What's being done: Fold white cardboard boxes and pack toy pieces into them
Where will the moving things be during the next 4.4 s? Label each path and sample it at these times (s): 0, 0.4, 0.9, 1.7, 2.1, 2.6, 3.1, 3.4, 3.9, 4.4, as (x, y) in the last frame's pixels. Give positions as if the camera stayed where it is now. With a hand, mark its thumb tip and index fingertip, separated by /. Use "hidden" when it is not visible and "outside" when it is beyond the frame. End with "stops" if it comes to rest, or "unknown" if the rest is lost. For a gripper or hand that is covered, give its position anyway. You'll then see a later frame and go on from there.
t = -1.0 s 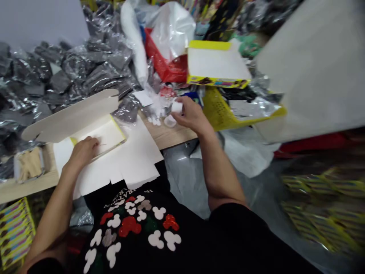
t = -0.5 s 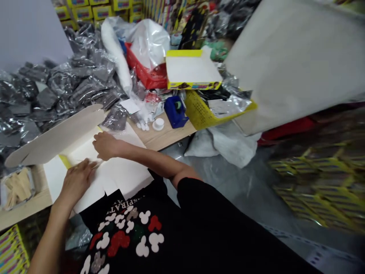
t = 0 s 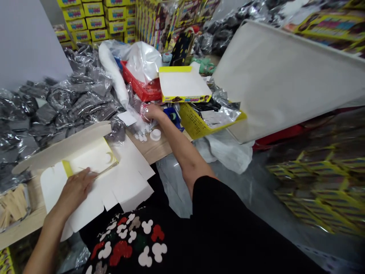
yellow printed cardboard box with white interior: (88, 158) (88, 158) (88, 164) (92, 166) (88, 170) stops
small silver packet: hidden (147, 105) (150, 121) (109, 151) (96, 165) stops
dark gray piece in clear wrapper: hidden hidden hidden hidden hidden hidden hidden outside outside (82, 167)
left hand: (88, 181)/(94, 175) (88, 181)/(94, 175) (90, 187)/(96, 179) (98, 181)/(100, 174) (76, 179)/(80, 180) (103, 175)/(102, 174) (66, 191)/(69, 182) (1, 195)/outside outside (76, 178)/(82, 174)

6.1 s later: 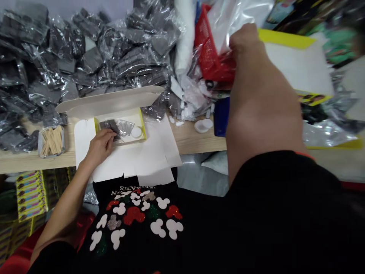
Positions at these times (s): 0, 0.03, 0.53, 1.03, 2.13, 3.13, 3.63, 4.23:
yellow printed cardboard box with white interior: (120, 128) (120, 128) (120, 128) (118, 132) (117, 131) (112, 125) (117, 140) (125, 142)
dark gray piece in clear wrapper: (109, 128) (108, 128) (110, 129) (106, 143) (105, 149) stops
small red and clear packet: hidden hidden (129, 124) (120, 131) stops
white sachet with green print: hidden hidden hidden (178, 84) (122, 129) hidden hidden hidden
left hand: (111, 139)/(116, 136) (112, 139)/(117, 136) (116, 138)/(117, 135) (99, 139)/(106, 135) (101, 134)/(98, 121) (98, 129)/(91, 123) (102, 145)/(94, 130) (116, 161)/(103, 132)

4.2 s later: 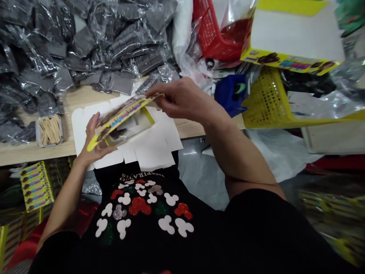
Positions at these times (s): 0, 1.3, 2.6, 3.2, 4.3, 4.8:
dark gray piece in clear wrapper: (101, 125) (101, 125) (106, 123) (113, 127) (115, 128) (114, 130)
white sachet with green print: hidden (127, 92) (125, 93) (127, 95) (125, 117) (127, 112)
left hand: (115, 146)/(101, 117) (90, 107)/(78, 105) (129, 124)/(129, 118) (110, 114)/(106, 117) (114, 127)/(112, 116) (111, 129)/(114, 126)
right hand: (151, 98)/(145, 97) (150, 112)/(129, 95) (141, 104)/(125, 93) (144, 105)/(129, 96) (141, 117)/(140, 120) (160, 106)/(154, 101)

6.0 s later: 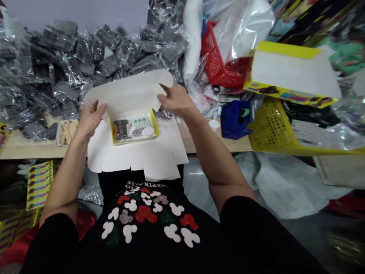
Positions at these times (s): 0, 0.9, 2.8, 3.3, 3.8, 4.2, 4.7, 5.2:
yellow printed cardboard box with white interior: (134, 123) (131, 122) (150, 118) (156, 115) (146, 114) (147, 112) (149, 116) (141, 116)
left hand: (107, 103)/(104, 100) (114, 118)/(109, 116) unknown
right hand: (156, 94)/(156, 90) (159, 102)/(154, 93) (156, 108)/(150, 91) (233, 133)/(229, 126) (250, 118)/(250, 117) (249, 113)/(253, 114) (240, 132)/(245, 132) (152, 121)/(156, 103)

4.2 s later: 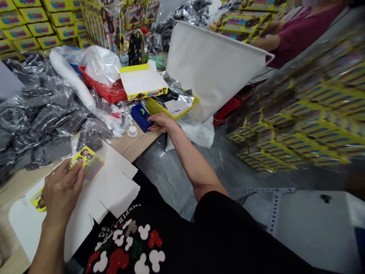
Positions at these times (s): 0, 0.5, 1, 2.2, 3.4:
yellow printed cardboard box with white interior: (74, 171) (78, 173) (71, 178) hidden (78, 177)
left hand: (81, 168)/(82, 161) (84, 172)/(86, 164) (84, 180)/(83, 172) unknown
right hand: (147, 121)/(148, 120) (152, 134)/(153, 133) (85, 174)/(80, 155) (147, 118)/(146, 120) (69, 199)/(67, 172)

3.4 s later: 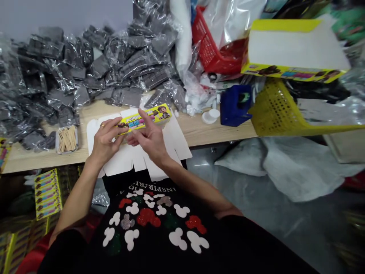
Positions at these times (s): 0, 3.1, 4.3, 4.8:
flat yellow and white box blank: hidden hidden (143, 119) (123, 123)
right hand: (130, 132)/(135, 110) (158, 73)/(156, 94) (156, 142)/(148, 141) (155, 111)/(163, 115)

